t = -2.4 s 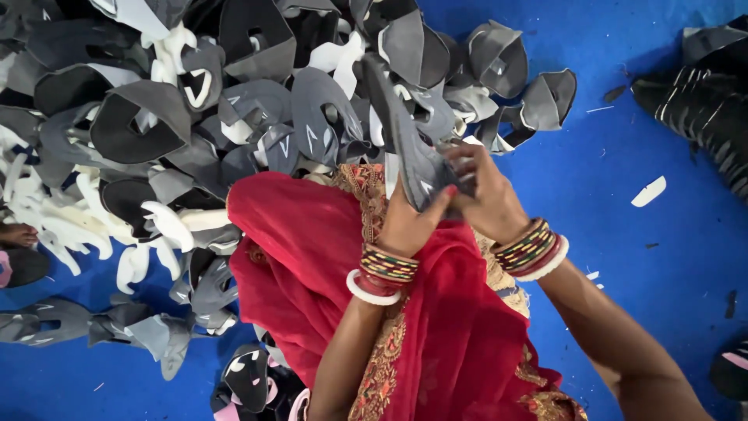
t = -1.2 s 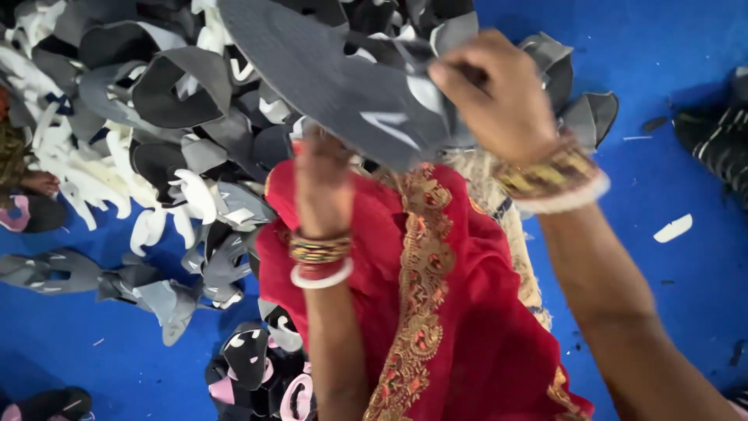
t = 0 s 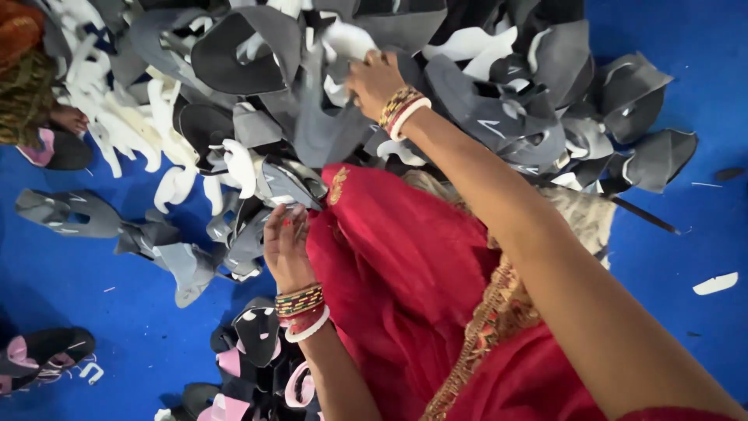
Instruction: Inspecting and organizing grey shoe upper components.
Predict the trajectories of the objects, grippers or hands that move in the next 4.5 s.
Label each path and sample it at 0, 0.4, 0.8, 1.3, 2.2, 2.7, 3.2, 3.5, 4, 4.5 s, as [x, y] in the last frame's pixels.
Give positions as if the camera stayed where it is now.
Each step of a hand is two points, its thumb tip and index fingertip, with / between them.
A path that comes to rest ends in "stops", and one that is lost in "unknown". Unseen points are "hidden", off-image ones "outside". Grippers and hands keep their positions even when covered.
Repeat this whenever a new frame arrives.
grey shoe upper with white logo: [327, 99] [292, 196] [376, 293] [402, 309] [412, 307] [429, 302] [455, 282] [477, 235] [550, 217] [582, 193]
left hand: [287, 222]/[283, 207] [362, 247]/[325, 224] [393, 338]/[368, 292] [387, 316]/[369, 274] [380, 295]/[367, 261] [402, 296]/[409, 247] [412, 337]/[452, 254] [462, 257]/[451, 221] [521, 235]/[517, 206] [603, 190]/[600, 181]
right hand: [362, 103]/[356, 98] [358, 185]/[355, 167] [462, 342]/[404, 286] [487, 336]/[437, 295] [471, 337]/[451, 296] [491, 334]/[497, 299] [499, 327]/[505, 320] [627, 198]/[614, 189] [662, 181]/[660, 194] [657, 145]/[654, 167]

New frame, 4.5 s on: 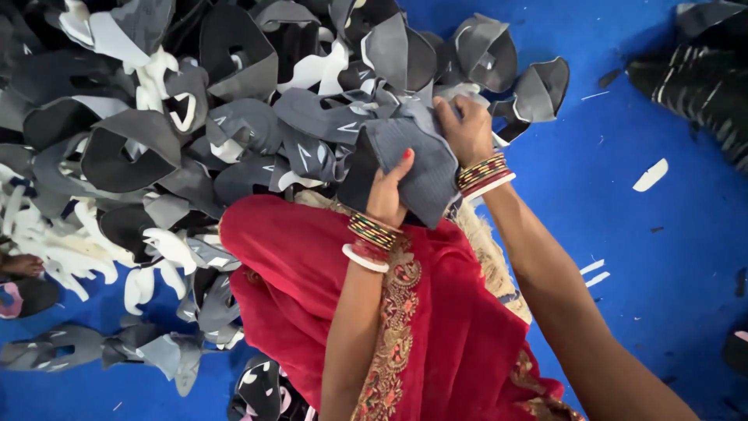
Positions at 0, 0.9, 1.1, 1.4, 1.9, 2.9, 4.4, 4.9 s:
grey shoe upper with white logo: [403, 161] [406, 173] [416, 175] [433, 169] [425, 189] [393, 212] [385, 195] [381, 196]
left hand: [405, 154]/[413, 146] [438, 219]/[425, 185] [438, 234]/[430, 203] [417, 231]/[415, 195] [431, 203]/[421, 181] [383, 256]/[393, 235] [384, 269]/[392, 253] [380, 268]/[389, 242]
right hand: [435, 100]/[451, 116] [461, 149]/[463, 143] [473, 163]/[473, 159] [591, 203]/[469, 140] [449, 175]/[455, 165] [470, 226]/[443, 210] [455, 233]/[431, 227] [462, 218]/[457, 200]

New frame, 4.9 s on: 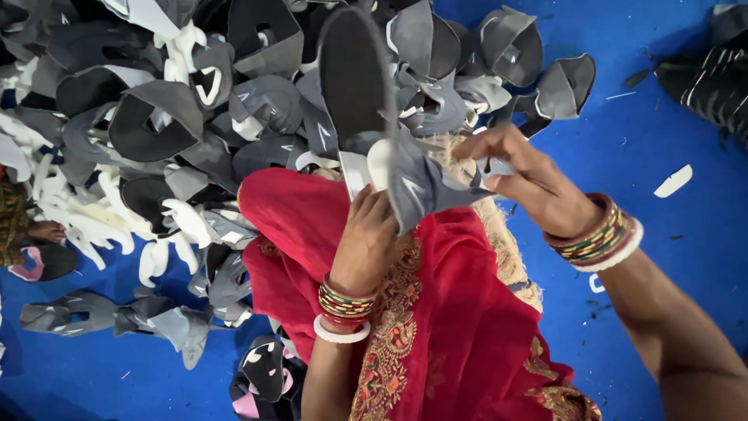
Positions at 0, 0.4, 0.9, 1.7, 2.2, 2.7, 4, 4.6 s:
grey shoe upper with white logo: [397, 158] [377, 183] [422, 139] [399, 130] [214, 82] [357, 58] [334, 60] [334, 60]
grey shoe upper with white logo: hidden hidden hidden hidden hidden [257, 182] [246, 280] [275, 255]
left hand: [393, 234]/[403, 207] [433, 219]/[426, 185] [456, 165]/[457, 158] [418, 157]/[410, 137] [187, 154]/[141, 127] [270, 198]/[246, 207] [217, 325]/[232, 271] [276, 309]/[306, 232]
right hand: [479, 177]/[474, 159] [453, 216]/[436, 178] [483, 145]/[484, 133] [486, 107]/[498, 108] [259, 80]/[255, 64] [388, 77]/[400, 84] [331, 291]/[286, 283] [299, 312]/[281, 304]

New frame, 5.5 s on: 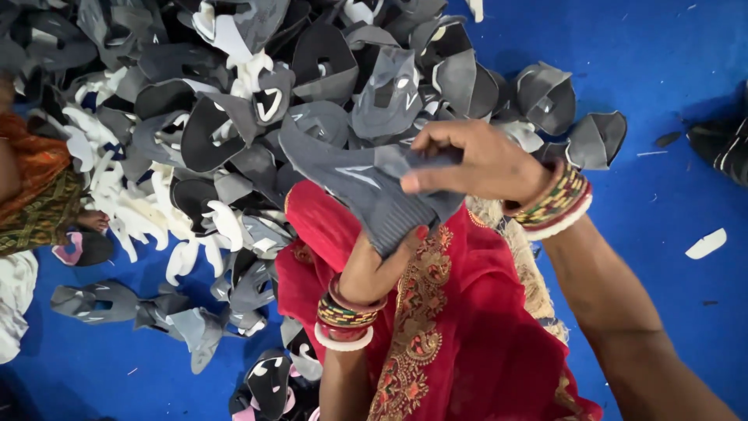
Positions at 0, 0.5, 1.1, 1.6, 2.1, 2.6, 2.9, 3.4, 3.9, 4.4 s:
grey shoe upper with white logo: [372, 185] [350, 157] [320, 167] [364, 162] [391, 156] [488, 139] [487, 136] [488, 136] [486, 136] [535, 137]
left hand: [417, 232]/[420, 204] [349, 194]/[332, 168] [326, 210]/[314, 183] [375, 212]/[356, 181] [399, 195]/[386, 171] [489, 139]/[489, 133] [489, 141]/[486, 135] [513, 163]/[509, 148] [500, 157]/[497, 145] [514, 193]/[511, 180]
right hand: [413, 184]/[416, 162] [404, 179]/[422, 156] [416, 198]/[416, 164] [477, 106]/[471, 84] [409, 93]/[418, 113] [519, 93]/[525, 111] [507, 91]/[510, 107] [521, 90]/[520, 110] [514, 94]/[511, 105] [593, 140]/[599, 154]

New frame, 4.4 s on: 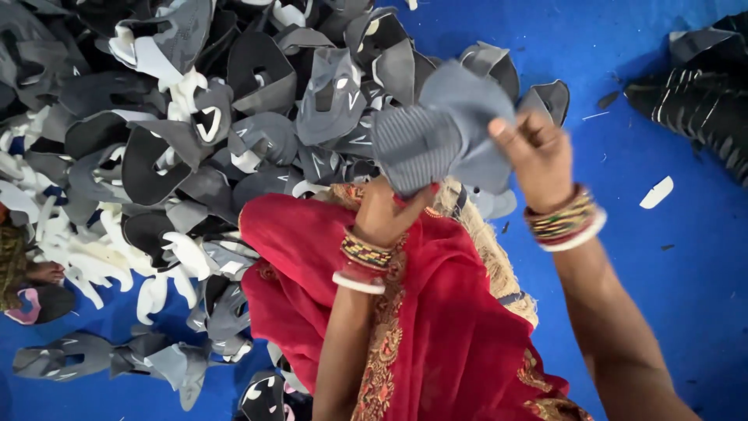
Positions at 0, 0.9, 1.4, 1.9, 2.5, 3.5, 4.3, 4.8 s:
grey shoe upper with white logo: [442, 134] [427, 166] [430, 165] [415, 162] [475, 272] [389, 192] [406, 142] [371, 211]
left hand: [431, 193]/[428, 180] [430, 181]/[422, 165] [430, 171]/[423, 154] [337, 175]/[376, 163] [481, 368]/[485, 323] [446, 242]/[442, 202] [426, 157]/[424, 154] [353, 230]/[359, 216]
right hand: [495, 128]/[504, 140] [449, 149]/[450, 145] [444, 138]/[446, 142] [462, 183]/[441, 178] [516, 176]/[504, 200] [439, 206]/[429, 176] [451, 138]/[447, 139] [392, 153]/[347, 89]

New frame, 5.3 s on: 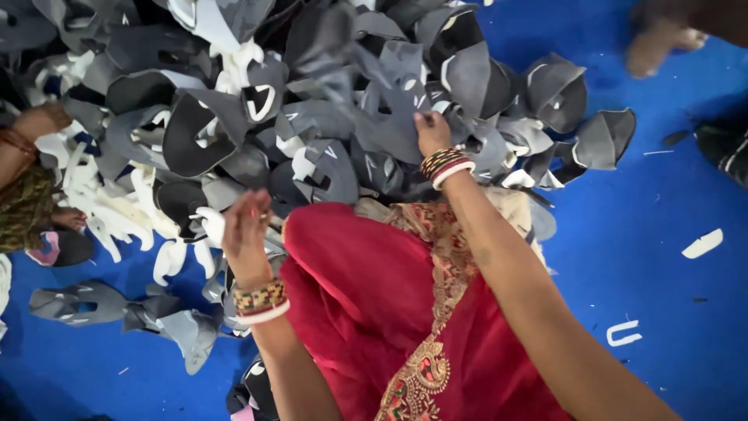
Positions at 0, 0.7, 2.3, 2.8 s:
grey shoe upper with white logo: [394, 99] [403, 69] hidden hidden
grey shoe upper with white logo: [331, 58] [371, 97] [395, 159] [395, 159]
left hand: [249, 209]/[248, 194] [265, 264]/[262, 251] [251, 278]/[248, 266] [257, 328]/[254, 320]
right hand: [415, 114]/[421, 115] [395, 139]/[374, 93] outside [383, 108]/[386, 106]

